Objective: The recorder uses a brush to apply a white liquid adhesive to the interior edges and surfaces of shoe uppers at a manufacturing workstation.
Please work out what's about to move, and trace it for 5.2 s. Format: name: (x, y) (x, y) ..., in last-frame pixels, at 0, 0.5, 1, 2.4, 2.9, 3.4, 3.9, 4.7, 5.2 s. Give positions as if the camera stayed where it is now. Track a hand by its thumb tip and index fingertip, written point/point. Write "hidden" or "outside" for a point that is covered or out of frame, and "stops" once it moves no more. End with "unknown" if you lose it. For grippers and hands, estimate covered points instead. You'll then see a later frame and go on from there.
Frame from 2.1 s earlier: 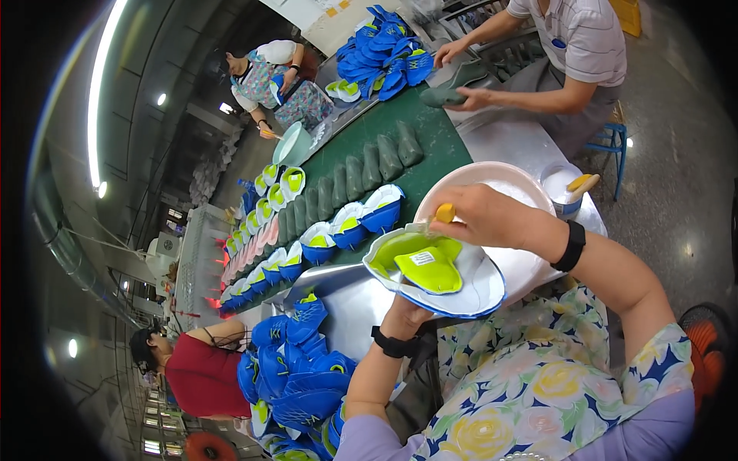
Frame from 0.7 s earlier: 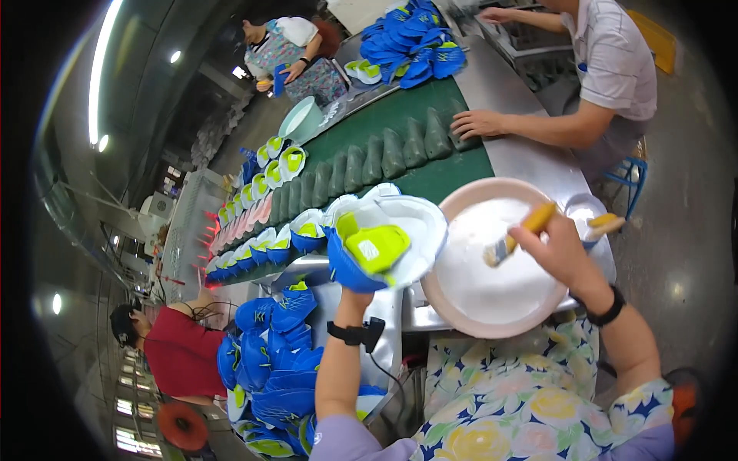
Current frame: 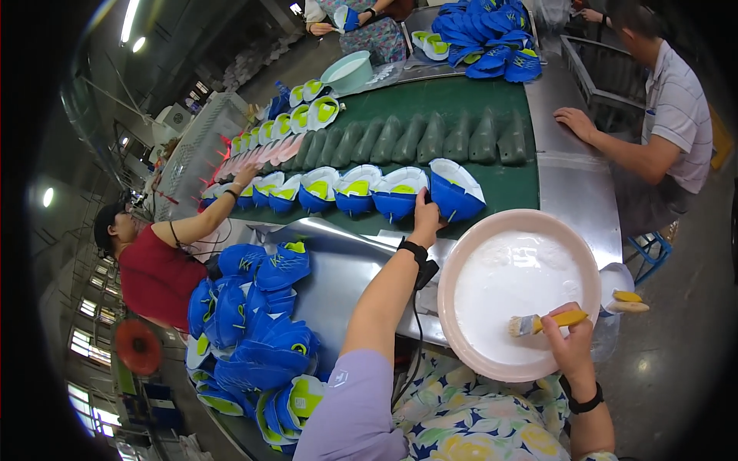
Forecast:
yellow-handled glue brush: (547, 322) (551, 322) (555, 322) (552, 315) (540, 309) (505, 315) (516, 308) (491, 310) (551, 279)
blue shoe upper with lime tongue: (457, 190) (460, 187) (458, 188) (443, 208) stops
blue shoe upper with lime tongue: hidden hidden hidden (350, 290) (274, 300) (251, 281) (285, 284) (271, 262) (438, 321)
blue shoe upper with lime tongue: hidden hidden hidden hidden hidden (298, 252) (322, 267) stops
left hand: (438, 201)/(430, 189) (453, 181)/(438, 190) (434, 173)/(410, 160) (329, 300)/(349, 279) (256, 280)/(257, 265) (235, 251)/(242, 240) (272, 255)/(277, 238) (252, 245)/(252, 219) (356, 259)/(362, 217)
right hand: (547, 321)/(551, 321) (551, 321)/(555, 321) (555, 319)/(557, 320) (552, 314)/(556, 315) (539, 307)/(543, 303) (497, 319)/(511, 312) (509, 309)/(522, 302) (483, 319)/(494, 311) (543, 289)/(556, 278)

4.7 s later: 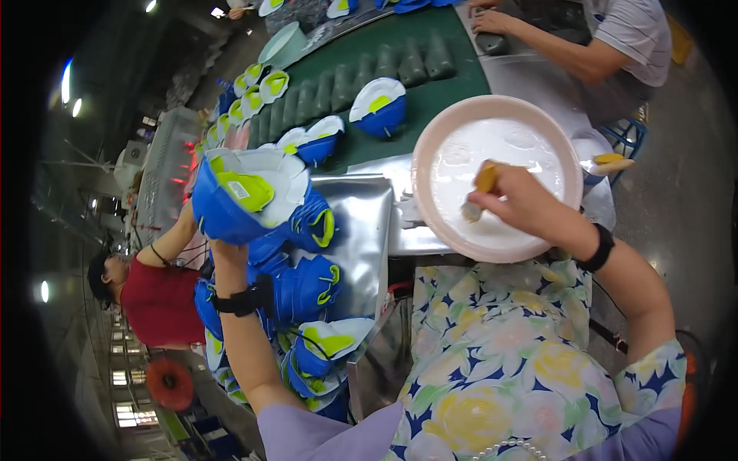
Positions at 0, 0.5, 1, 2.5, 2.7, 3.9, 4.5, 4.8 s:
yellow-handled glue brush: (480, 192) (526, 134) (534, 124) (512, 136) (530, 153) (550, 188) (548, 201) (493, 186)
blue shoe upper with lime tongue: (249, 196) (484, 173) (534, 138) (557, 196) (553, 201) (409, 89) (394, 111) (394, 111)
blue shoe upper with lime tongue: (311, 221) (311, 221) (311, 221) (311, 221) (311, 221) (311, 221) (316, 216) (330, 223)
left hand: (233, 204)/(229, 182) (330, 173)/(328, 136) (381, 164)/(373, 134) (415, 172)/(439, 167) (411, 168)/(431, 156) (374, 141)/(369, 125) (321, 207)/(305, 189) (324, 221)/(320, 213)
right hand: (475, 202)/(484, 194) (520, 144)/(531, 135) (528, 115)/(537, 125) (503, 141)/(518, 139) (521, 154)/(536, 163) (542, 191)/(549, 189) (550, 197)/(552, 200) (485, 189)/(497, 186)

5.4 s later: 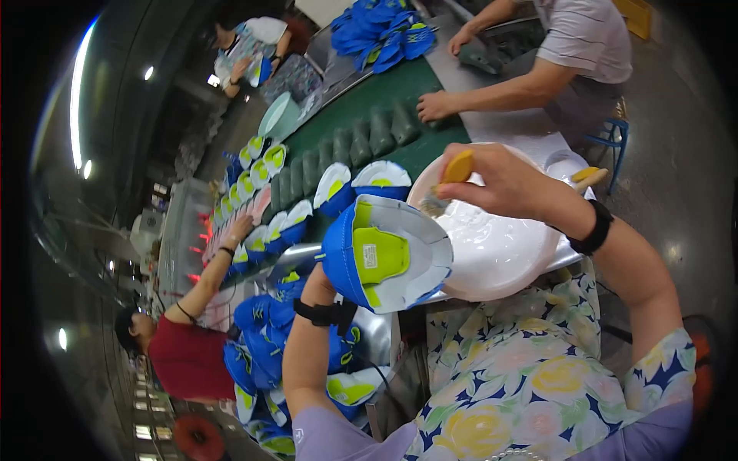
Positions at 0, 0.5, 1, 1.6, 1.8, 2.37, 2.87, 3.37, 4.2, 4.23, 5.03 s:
yellow-handled glue brush: (447, 183) (477, 189) (478, 210) (444, 210) (465, 191) (478, 226) (493, 187) (514, 237) (522, 232) (522, 232) (523, 225)
blue shoe upper with lime tongue: (382, 181) (382, 181) (382, 181) (382, 181) (382, 181) (382, 181) (382, 181) (382, 181) (343, 205) (344, 205) (328, 208)
blue shoe upper with lime tongue: (386, 254) (398, 216) (389, 221) (443, 262) (447, 266) (425, 260) (399, 220) (395, 174) (370, 190) stops
left hand: (347, 227)/(365, 208) (379, 203)/(400, 184) (366, 228)/(359, 207) (405, 237)/(419, 218) (406, 238)/(420, 219) (386, 232)/(400, 214) (379, 220)/(380, 208) (401, 194)/(390, 180) (378, 221)/(370, 215) (375, 220)/(367, 214) (362, 334)/(353, 315)
right hand: (443, 195)/(456, 179) (468, 184)/(482, 194) (470, 212)/(480, 212) (441, 227)/(447, 209) (458, 203)/(463, 186) (478, 229)/(479, 219) (486, 191)/(499, 191) (517, 232)/(521, 230) (522, 227)/(527, 227) (521, 228)/(526, 227) (523, 220)/(527, 219)

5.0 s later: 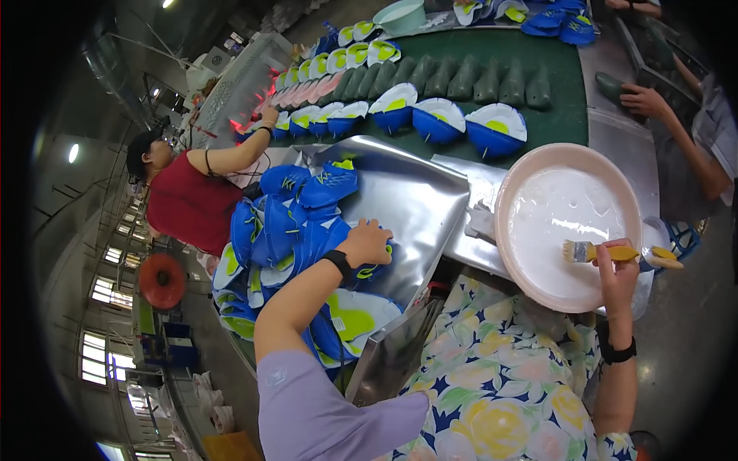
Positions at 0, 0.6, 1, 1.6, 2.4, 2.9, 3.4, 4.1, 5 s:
yellow-handled glue brush: (598, 252) (597, 250) (597, 249) (597, 237) (542, 230) (610, 183) (609, 198) (589, 214) (601, 200)
blue shoe upper with lime tongue: (369, 254) (411, 211) (352, 165) (305, 167) (315, 162) (499, 195) (524, 169) (497, 154) (524, 235)
left hand: (386, 258)/(386, 234) (414, 237)/(430, 218) (332, 159)/(339, 148) (272, 186)/(279, 185) (287, 165)/(303, 159) (492, 139)/(510, 147) (547, 203)/(552, 174) (494, 155)/(492, 133) (512, 188)/(534, 179)
right hand: (602, 248)/(604, 250) (601, 246)/(604, 250) (599, 244)/(602, 248) (598, 234)/(600, 235) (536, 236)/(546, 229) (608, 193)/(614, 184) (609, 187)/(607, 201) (590, 203)/(586, 216) (592, 204)/(602, 198)

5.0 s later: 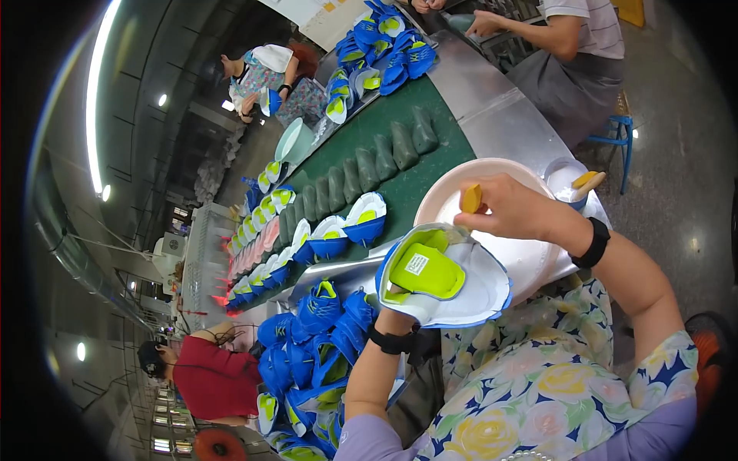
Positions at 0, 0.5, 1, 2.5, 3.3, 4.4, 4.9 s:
yellow-handled glue brush: (467, 212) (486, 249) (483, 203) (490, 250) (477, 184) (430, 286) (476, 207)
blue shoe upper with lime tongue: (443, 277) (427, 268) (409, 254) (360, 218) stops
blue shoe upper with lime tongue: hidden hidden hidden (313, 269) (411, 237) (459, 304) (445, 271)
left hand: (404, 254)/(421, 233) (391, 245)/(406, 232) (379, 240)/(387, 225) (306, 266)/(303, 250) (372, 229)/(401, 211) (400, 265)/(425, 237) (400, 276)/(425, 234)
right hand: (459, 223)/(470, 209) (491, 248)/(484, 246) (478, 205)/(494, 203) (485, 251)/(487, 241) (465, 191)/(485, 184) (434, 298)/(435, 283) (471, 216)/(478, 201)

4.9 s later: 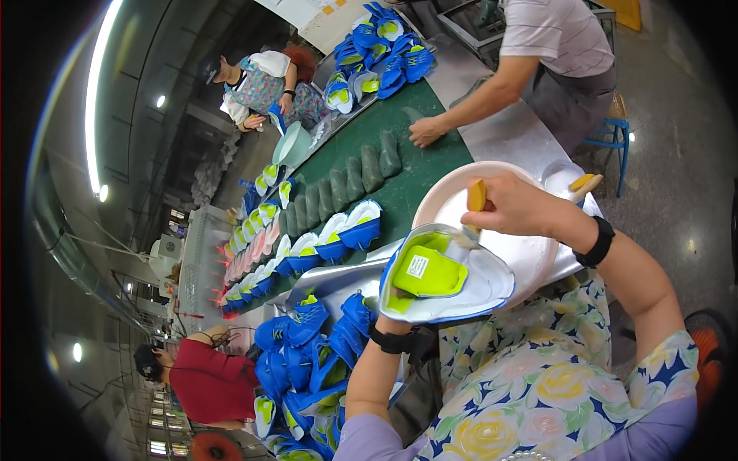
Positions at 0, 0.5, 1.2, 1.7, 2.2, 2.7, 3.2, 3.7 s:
yellow-handled glue brush: (474, 211) (475, 231) (521, 243) (526, 234) (523, 238) (517, 233) (519, 232) (523, 231)
blue shoe upper with lime tongue: (445, 274) (423, 270) (394, 199) (374, 209) stops
blue shoe upper with lime tongue: hidden hidden hidden (361, 311) (359, 314) (342, 318) (339, 319) (346, 311)
left hand: (399, 280)/(424, 238) (392, 246)/(409, 232) (391, 210)/(391, 203) (349, 281)/(348, 261) (371, 318)/(351, 297) (336, 326)/(325, 336) (328, 332)/(328, 309) (330, 325)/(327, 309)
right hand: (469, 221)/(477, 205) (477, 244)/(479, 230) (518, 244)/(521, 240) (528, 232)/(529, 228) (523, 233)/(527, 234) (517, 229)/(520, 229) (519, 227)/(523, 228) (521, 228)/(525, 225)

